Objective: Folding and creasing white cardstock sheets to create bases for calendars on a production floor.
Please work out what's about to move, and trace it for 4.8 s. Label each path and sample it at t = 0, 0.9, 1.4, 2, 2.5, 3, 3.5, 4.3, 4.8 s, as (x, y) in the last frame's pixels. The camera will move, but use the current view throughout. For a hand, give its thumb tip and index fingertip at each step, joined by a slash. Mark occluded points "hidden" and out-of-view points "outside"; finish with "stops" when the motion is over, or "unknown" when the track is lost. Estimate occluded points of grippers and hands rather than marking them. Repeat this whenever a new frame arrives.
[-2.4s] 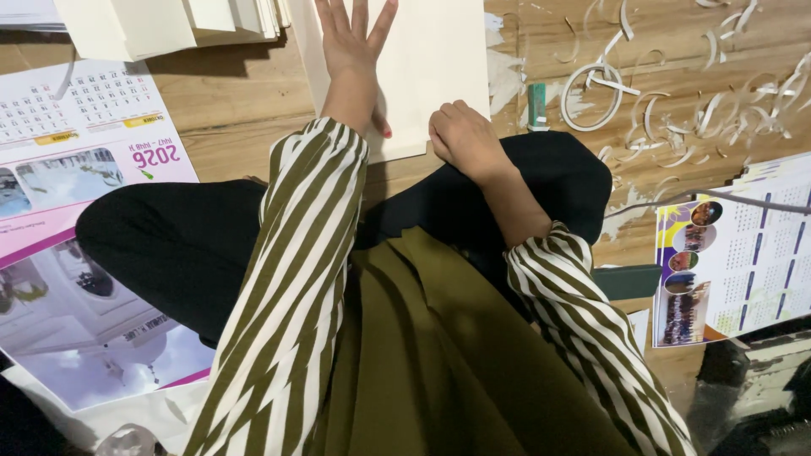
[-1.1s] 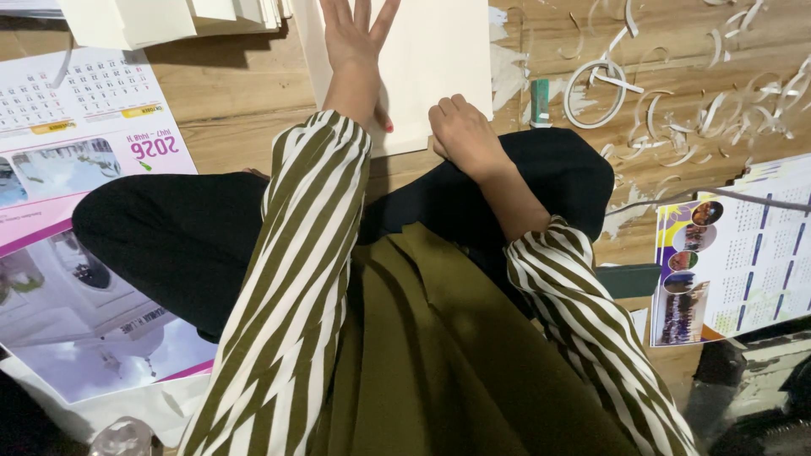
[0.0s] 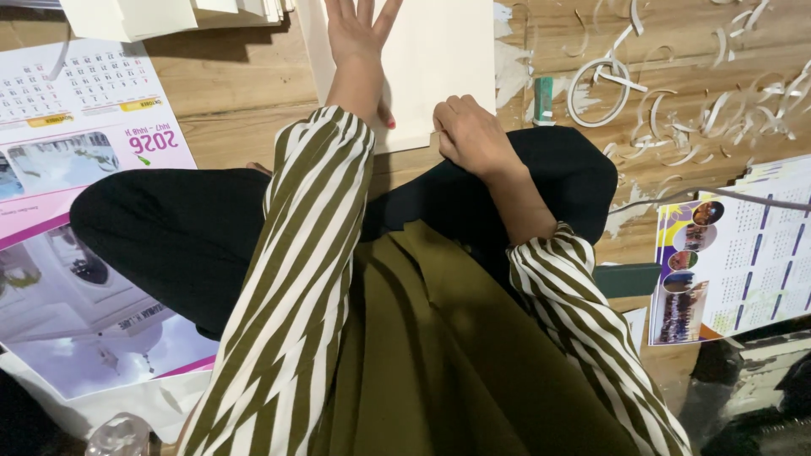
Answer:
cream cardstock sheet with flaps: (405, 58) (407, 50) (409, 49) (403, 33) (388, 43) (387, 46) (385, 49) (394, 60) (391, 51)
left hand: (381, 99)/outside (383, 121)/outside (383, 115)/outside (386, 117)/outside (392, 76)/outside (380, 105)/(375, 4) (371, 100)/(372, 8) (363, 110)/(354, 9) (364, 111)/outside
right hand: (446, 130)/(444, 126) (509, 95)/(499, 79) (497, 98)/(493, 83) (420, 57)/(420, 8) (375, 16)/outside (381, 13)/outside (395, 76)/(413, 18) (417, 182)/(430, 126) (413, 167)/(426, 111)

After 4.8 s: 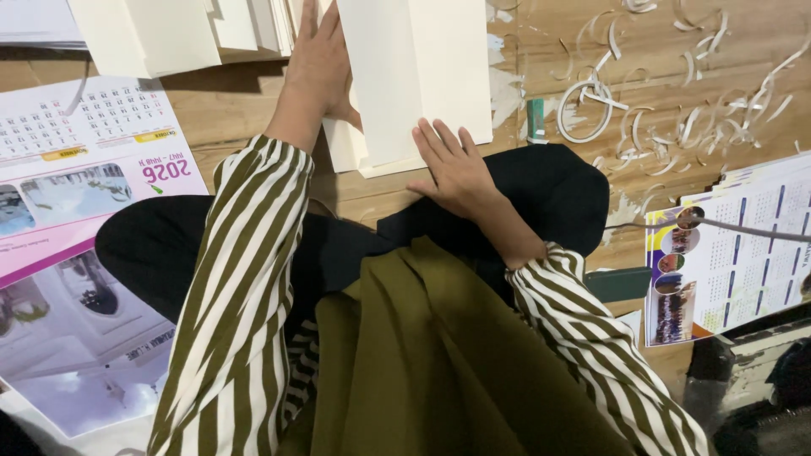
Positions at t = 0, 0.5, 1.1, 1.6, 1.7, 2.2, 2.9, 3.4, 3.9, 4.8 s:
cream cardstock sheet with flaps: (383, 73) (378, 49) (368, 43) (373, 80) (371, 89) (370, 89) (408, 64) (410, 49) (384, 56) (388, 95)
left hand: (357, 130)/(352, 20) (356, 125)/(343, 19) (371, 125)/(355, 5) (361, 120)/(360, 2) (360, 110)/(367, 10) (369, 158)/(377, 44) (379, 125)/(375, 42) (366, 121)/(388, 42) (359, 148)/(375, 37) (369, 164)/(350, 59)
right hand: (407, 185)/(419, 130) (363, 39)/outside (360, 38)/outside (375, 128)/(392, 67) (374, 177)/(382, 117) (397, 194)/(418, 146) (388, 127)/(417, 74) (394, 18)/outside (396, 63)/(415, 22) (429, 130)/(435, 119)

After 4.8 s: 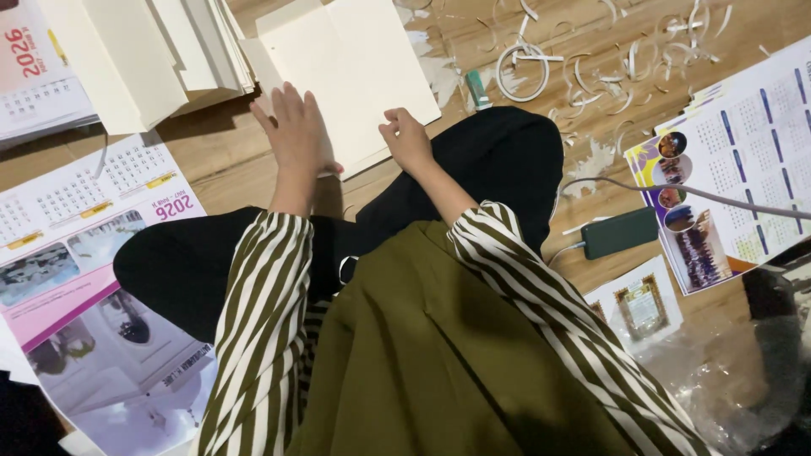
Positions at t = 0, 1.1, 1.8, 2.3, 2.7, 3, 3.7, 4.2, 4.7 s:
cream cardstock sheet with flaps: (314, 91) (137, 18) (85, 76) stops
cream cardstock sheet with flaps: (387, 61) (387, 61) (335, 78) (346, 71) (349, 74) (349, 72) (351, 78) (346, 80) (346, 69)
left hand: (345, 173)/(304, 89) (105, 54)/(47, 46) (305, 159)/(282, 126) (364, 150)/(347, 113) (348, 153)/(344, 125) (339, 143)/(338, 123) (342, 150)/(332, 109) (319, 155)/(331, 113) (332, 124)/(325, 79)
right hand: (384, 127)/(388, 117) (394, 116)/(385, 124) (424, 88)/(435, 70) (414, 103)/(424, 70) (388, 124)/(389, 102) (363, 141)/(358, 109) stops

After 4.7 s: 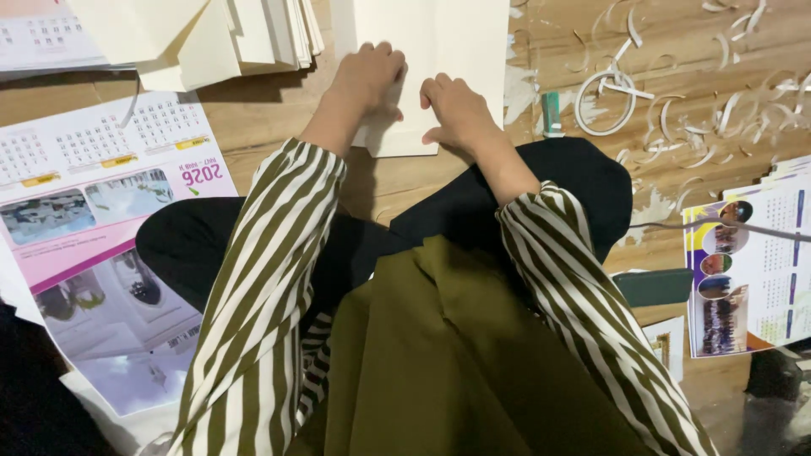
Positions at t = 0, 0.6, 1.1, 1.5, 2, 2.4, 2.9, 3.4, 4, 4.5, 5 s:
left hand: (392, 116)/(397, 66) (398, 37)/outside unknown
right hand: (428, 140)/(429, 107) (433, 131)/(432, 99) (431, 143)/(432, 106) (432, 138)/(436, 101) (430, 119)/(435, 99) outside outside outside outside outside outside

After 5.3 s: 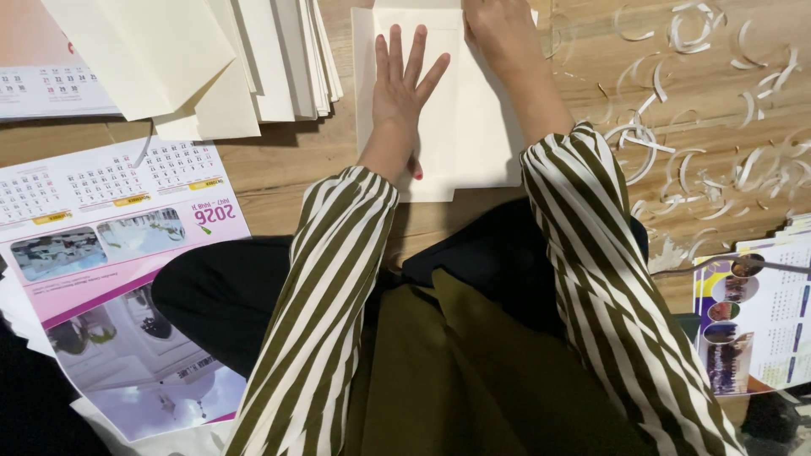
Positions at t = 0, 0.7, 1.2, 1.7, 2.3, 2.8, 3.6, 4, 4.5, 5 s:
left hand: (414, 162)/(442, 52) (414, 164)/(442, 51) (410, 144)/(442, 52) (413, 159)/(440, 51) (413, 161)/(440, 51) (406, 142)/(440, 51) (412, 165)/(437, 47) (412, 165)/(436, 47) (411, 162)/(436, 46) (393, 121)/(437, 46)
right hand: (473, 12)/(474, 8) (475, 9)/outside (474, 12)/(470, 3) (516, 12)/(513, 10) (476, 9)/(466, 2) (637, 87)/(638, 76) (460, 183)/(464, 183) (459, 185)/(465, 183) (469, 182)/(471, 178) (468, 196)/(467, 179)

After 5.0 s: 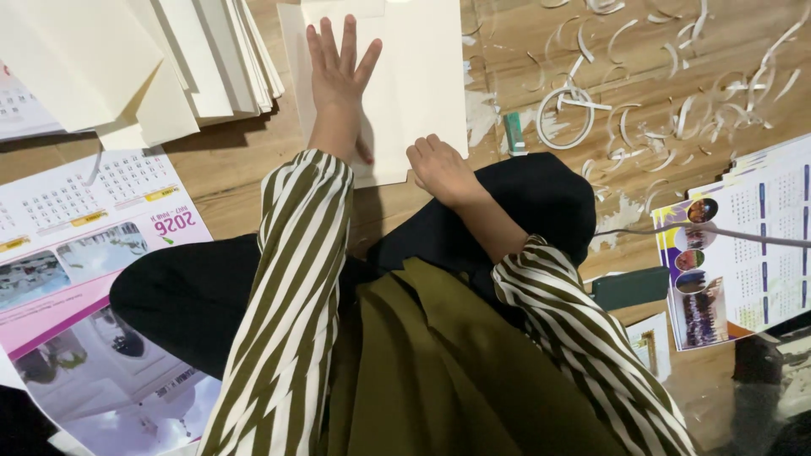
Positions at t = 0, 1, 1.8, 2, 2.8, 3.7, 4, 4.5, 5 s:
cream cardstock sheet with flaps: (383, 86) (380, 88) (384, 85) (384, 81) (381, 75) (382, 80) (390, 85) (408, 112) (416, 164)
left hand: (342, 115)/(371, 36) (319, 119)/(366, 34) (362, 155)/(374, 44) (365, 161)/(372, 36) (370, 157)/(371, 30) (370, 155)/(372, 35) (370, 160)/(376, 46) (364, 152)/(395, 63) (352, 267)/(323, 243)
right hand: (421, 173)/(417, 156) (440, 155)/(445, 149) (440, 121)/(470, 87) (434, 115)/(472, 81) (435, 104)/(458, 59) (445, 99)/(464, 62) (445, 103)/(468, 72) (468, 154)/(473, 131) (504, 205)/(543, 162)

